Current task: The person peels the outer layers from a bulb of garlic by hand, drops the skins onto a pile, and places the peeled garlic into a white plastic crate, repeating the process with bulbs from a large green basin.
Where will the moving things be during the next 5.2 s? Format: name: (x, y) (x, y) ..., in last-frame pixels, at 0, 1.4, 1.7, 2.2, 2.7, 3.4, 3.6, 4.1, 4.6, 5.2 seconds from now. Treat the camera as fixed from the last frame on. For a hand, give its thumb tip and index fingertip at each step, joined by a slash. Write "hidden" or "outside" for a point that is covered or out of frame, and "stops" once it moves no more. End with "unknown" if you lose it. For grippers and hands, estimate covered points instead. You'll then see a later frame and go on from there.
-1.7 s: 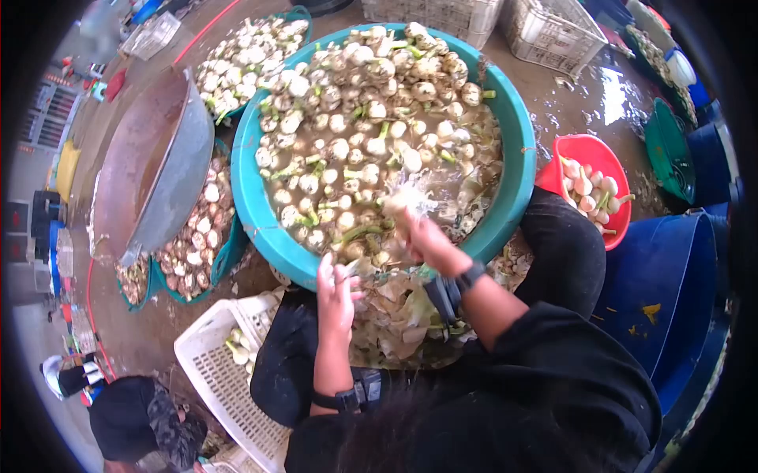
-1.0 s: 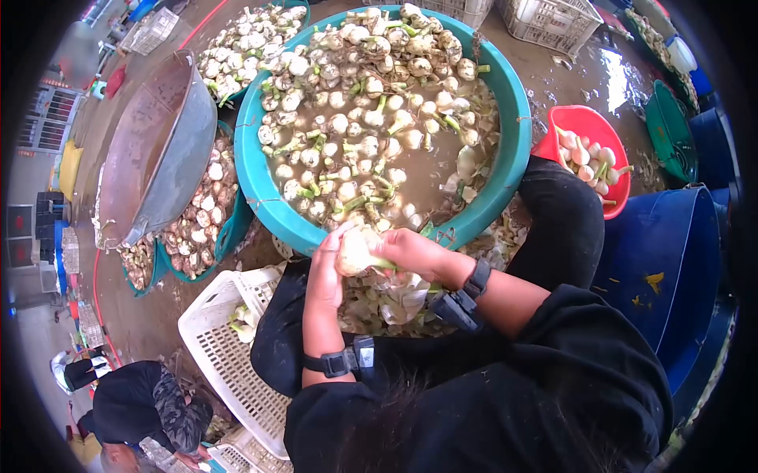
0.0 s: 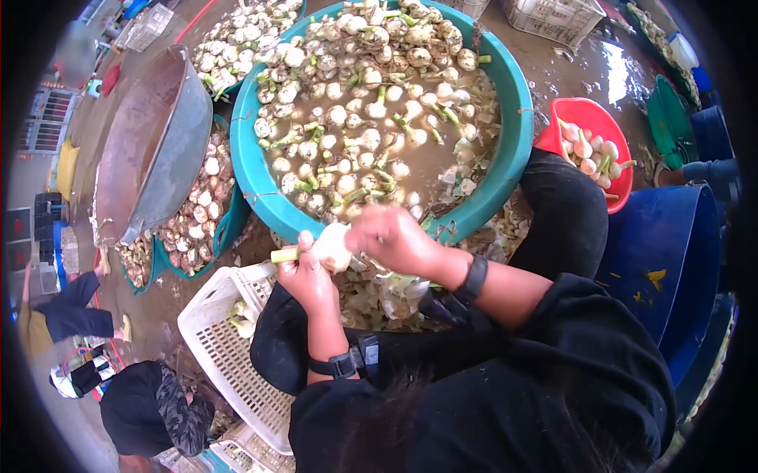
garlic bulb with green stem: hidden (332, 229) (335, 240) (365, 236) (299, 239) (330, 227) (327, 228) (330, 237) (318, 252) (551, 169)
left hand: (299, 230)/(304, 241) (320, 208)/(335, 216) (331, 223)/(341, 222) (370, 245)/(359, 207) (285, 238)/(299, 225) (339, 229)/(329, 235) (329, 231)/(322, 239) (315, 235)/(313, 245) (297, 237)/(313, 235) (293, 229)/(305, 228)
right hand: (358, 245)/(351, 239) (351, 234)/(356, 236) (359, 247)/(368, 245) (368, 216)/(369, 224) (383, 235)/(368, 236) (351, 227)/(362, 227) (351, 228)/(360, 233) (359, 222)/(364, 226) (335, 234)/(340, 252) (431, 115)/(382, 133)

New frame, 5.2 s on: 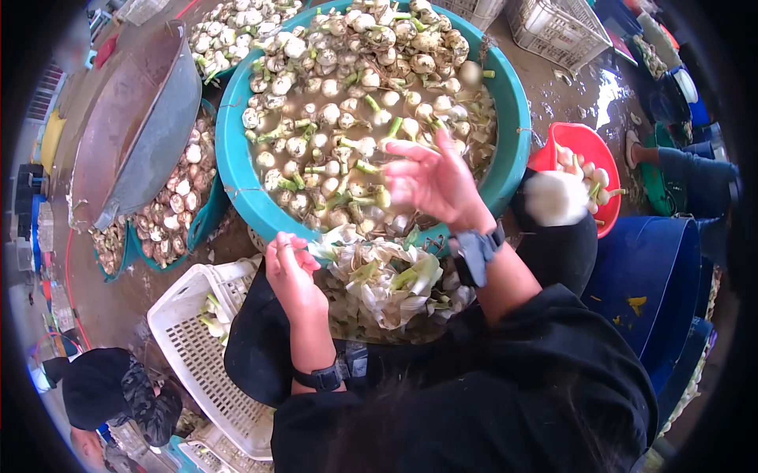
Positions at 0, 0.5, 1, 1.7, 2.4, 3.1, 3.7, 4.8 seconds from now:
garlic bulb with green stem: hidden (342, 222) (336, 254) (319, 231) hidden hidden hidden hidden
garlic bulb with green stem: hidden hidden hidden hidden (362, 192) (333, 243) (355, 228) (274, 256)
left hand: (280, 234)/(292, 233) (329, 219)/(323, 213) (335, 236)/(345, 232) (297, 232)/(302, 225) (260, 239)/(265, 237) (311, 224)/(325, 216) (356, 248)/(363, 221) (252, 252)/(266, 241)
right hand: (440, 128)/(387, 140) (338, 198)/(340, 185) (357, 252)/(362, 248) (389, 251)/(380, 250) (362, 196)/(376, 192) (346, 234)/(340, 253) (363, 215)/(369, 225) (392, 262)/(392, 249)

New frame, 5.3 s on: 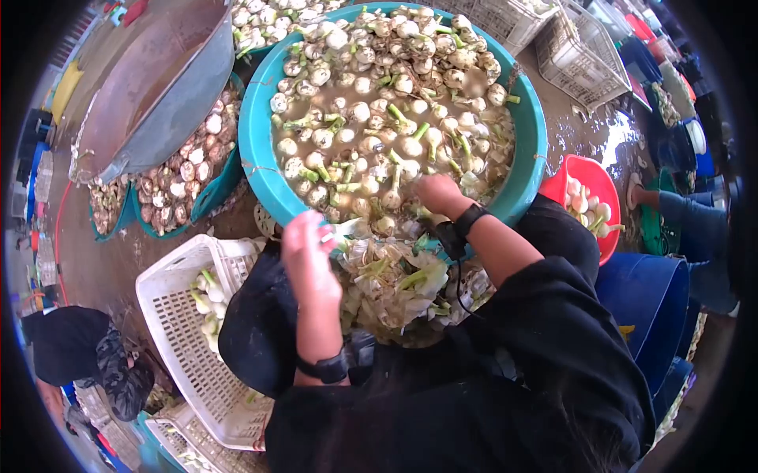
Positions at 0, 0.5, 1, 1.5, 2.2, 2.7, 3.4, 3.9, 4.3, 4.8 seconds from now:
garlic bulb with green stem: hidden (408, 214) (361, 235) (383, 244) (307, 231) (353, 220) (337, 231) (208, 335) hidden hidden
garlic bulb with green stem: hidden hidden hidden hidden hidden hidden hidden hidden (359, 229) (381, 236)
left hand: (306, 216)/(309, 213) (365, 211)/(361, 208) (356, 214)/(361, 218) (379, 252)/(387, 214) (281, 222)/(298, 215) (370, 235)/(346, 235) (298, 226)/(305, 218) (237, 252)/(256, 239) (351, 202)/(369, 223) (374, 216)/(384, 208)
right hand: (421, 195)/(422, 195) (404, 200)/(401, 177) (385, 232)/(391, 234) (398, 217)/(392, 226) (423, 244)/(411, 230) (385, 223)/(390, 219) (410, 220)/(413, 225) (448, 167)/(451, 166) (381, 227)/(386, 232) (390, 233)/(394, 244)

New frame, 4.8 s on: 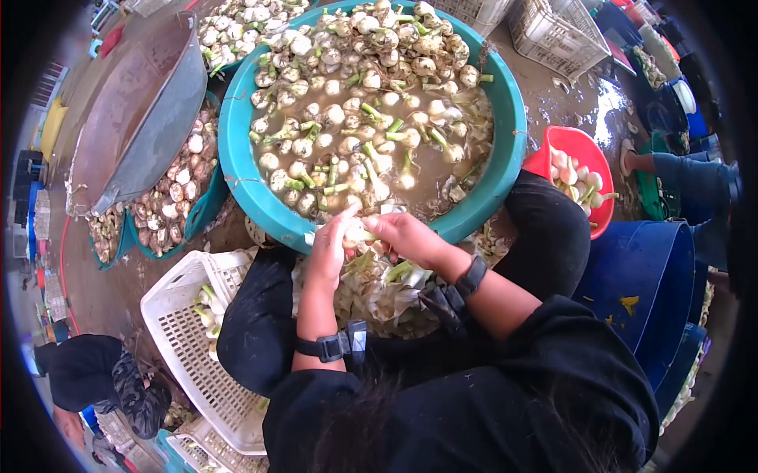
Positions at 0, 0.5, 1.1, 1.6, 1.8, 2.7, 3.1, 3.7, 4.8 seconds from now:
garlic bulb with green stem: (356, 232) (356, 233) (355, 220) (319, 215) (334, 213) (577, 159) hidden hidden hidden
garlic bulb with green stem: hidden hidden hidden hidden hidden hidden (325, 223) (342, 235) (270, 246)
left hand: (346, 213)/(358, 204) (363, 224)/(365, 224) (347, 219)/(344, 217) (307, 225)/(303, 218) (331, 228)/(322, 224) (323, 208)/(328, 207) (312, 205)/(317, 200) (341, 214)/(350, 207) (243, 245)/(252, 234)
right hand: (364, 228)/(371, 238) (375, 232)/(373, 232) (387, 214)/(374, 214) (381, 225)/(389, 223) (356, 217)/(366, 222) (418, 143)/(418, 147) (343, 198)/(343, 173) (364, 242)/(372, 243) (419, 192)/(407, 183)

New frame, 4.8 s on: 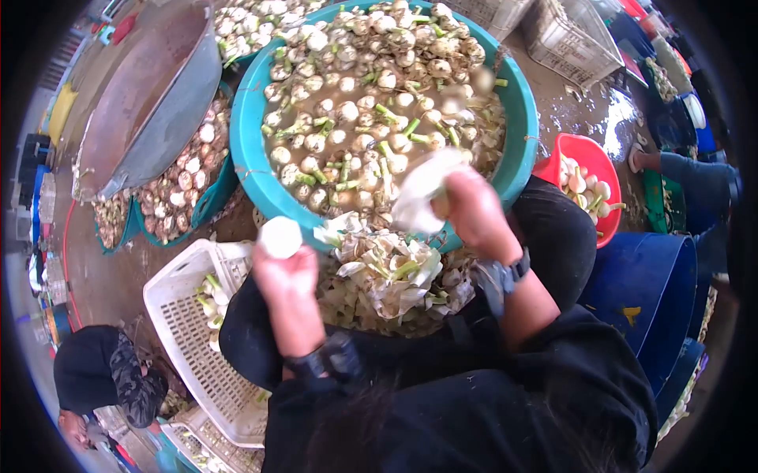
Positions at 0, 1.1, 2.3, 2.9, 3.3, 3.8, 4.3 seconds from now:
garlic bulb with green stem: hidden (359, 229) (325, 217) (249, 258) hidden hidden hidden
strip of garlic skin: hidden hidden (449, 190) (356, 212) hidden hidden hidden
left hand: (252, 235)/(262, 225) (354, 207)/(361, 212) (297, 213)/(319, 209) (231, 253)/(246, 249) (252, 229)/(264, 222) (356, 199)/(367, 210) (351, 204)/(368, 209)
right hand: (432, 191)/(420, 182) (379, 233)/(386, 233) (496, 177)/(475, 161) (363, 202)/(369, 227) (427, 129)/(433, 143) (378, 236)/(384, 237) (381, 223)/(378, 235)

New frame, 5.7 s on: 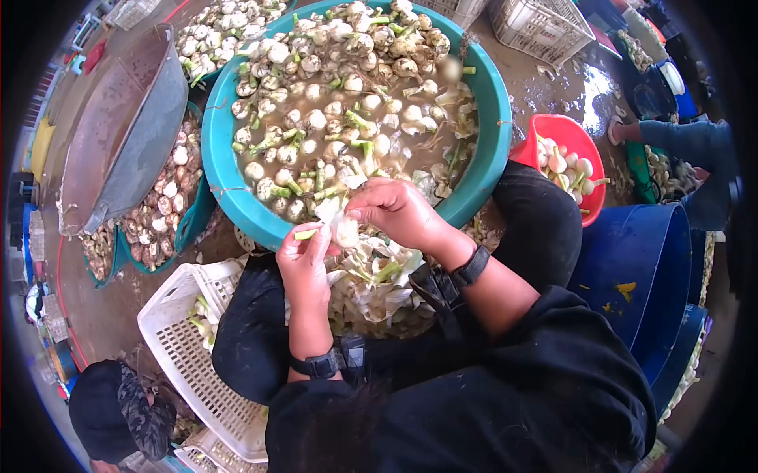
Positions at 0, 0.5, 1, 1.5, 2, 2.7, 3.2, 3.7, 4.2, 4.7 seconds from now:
garlic bulb with green stem: (341, 232) (340, 232) (342, 239) (311, 236) (571, 164) hidden hidden hidden hidden hidden
garlic bulb with green stem: hidden hidden hidden hidden hidden (335, 239) (357, 247) (302, 226) (224, 283) hidden
garlic bulb with green stem: hidden hidden hidden hidden hidden (378, 166) (378, 166) (378, 166) (378, 166) (344, 191)
left hand: (323, 223)/(320, 219) (324, 223)/(320, 224) (329, 226)/(323, 232) (289, 223)/(298, 240) (314, 207)/(318, 207) (327, 218)/(341, 219) (366, 257)/(372, 226) (274, 227)/(288, 227) (200, 288)/(204, 280) (302, 201)/(316, 210)
right hand: (356, 215)/(350, 204) (354, 221)/(349, 206) (352, 228)/(352, 222) (380, 225)/(382, 209) (377, 173)/(379, 164) (362, 237)/(367, 241) (369, 231)/(368, 240) (400, 226)/(401, 229) (357, 210)/(355, 202) (360, 199)/(363, 207)

